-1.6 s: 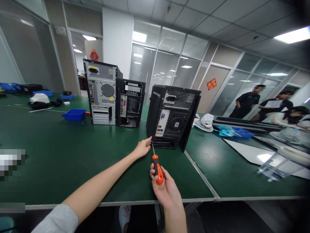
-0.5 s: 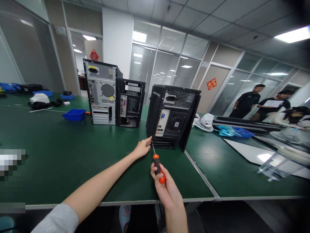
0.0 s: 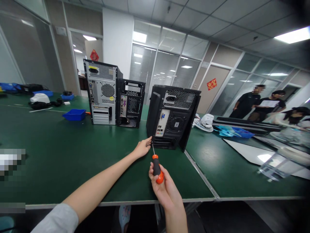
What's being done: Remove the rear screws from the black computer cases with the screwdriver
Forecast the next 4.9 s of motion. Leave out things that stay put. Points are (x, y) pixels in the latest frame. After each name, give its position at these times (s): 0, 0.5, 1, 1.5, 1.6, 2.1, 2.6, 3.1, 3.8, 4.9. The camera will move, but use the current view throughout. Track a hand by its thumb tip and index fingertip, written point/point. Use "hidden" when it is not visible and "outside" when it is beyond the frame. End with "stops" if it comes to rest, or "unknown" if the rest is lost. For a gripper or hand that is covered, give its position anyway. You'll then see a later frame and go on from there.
right hand: (158, 166)/(153, 161) (158, 166)/(154, 162) (160, 166)/(154, 162) (161, 168)/(154, 162) (160, 168)/(154, 162) (160, 168)/(154, 161) (159, 169)/(153, 162) (164, 164)/(158, 161) (159, 164)/(158, 166) (161, 163)/(159, 165)

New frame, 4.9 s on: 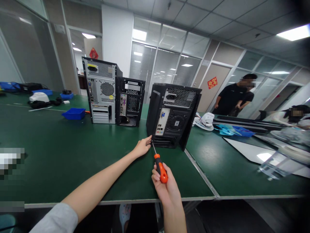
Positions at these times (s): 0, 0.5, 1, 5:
left hand: (150, 147)/(153, 135) (150, 147)/(153, 135) (150, 147)/(152, 135) (165, 153)/(159, 145)

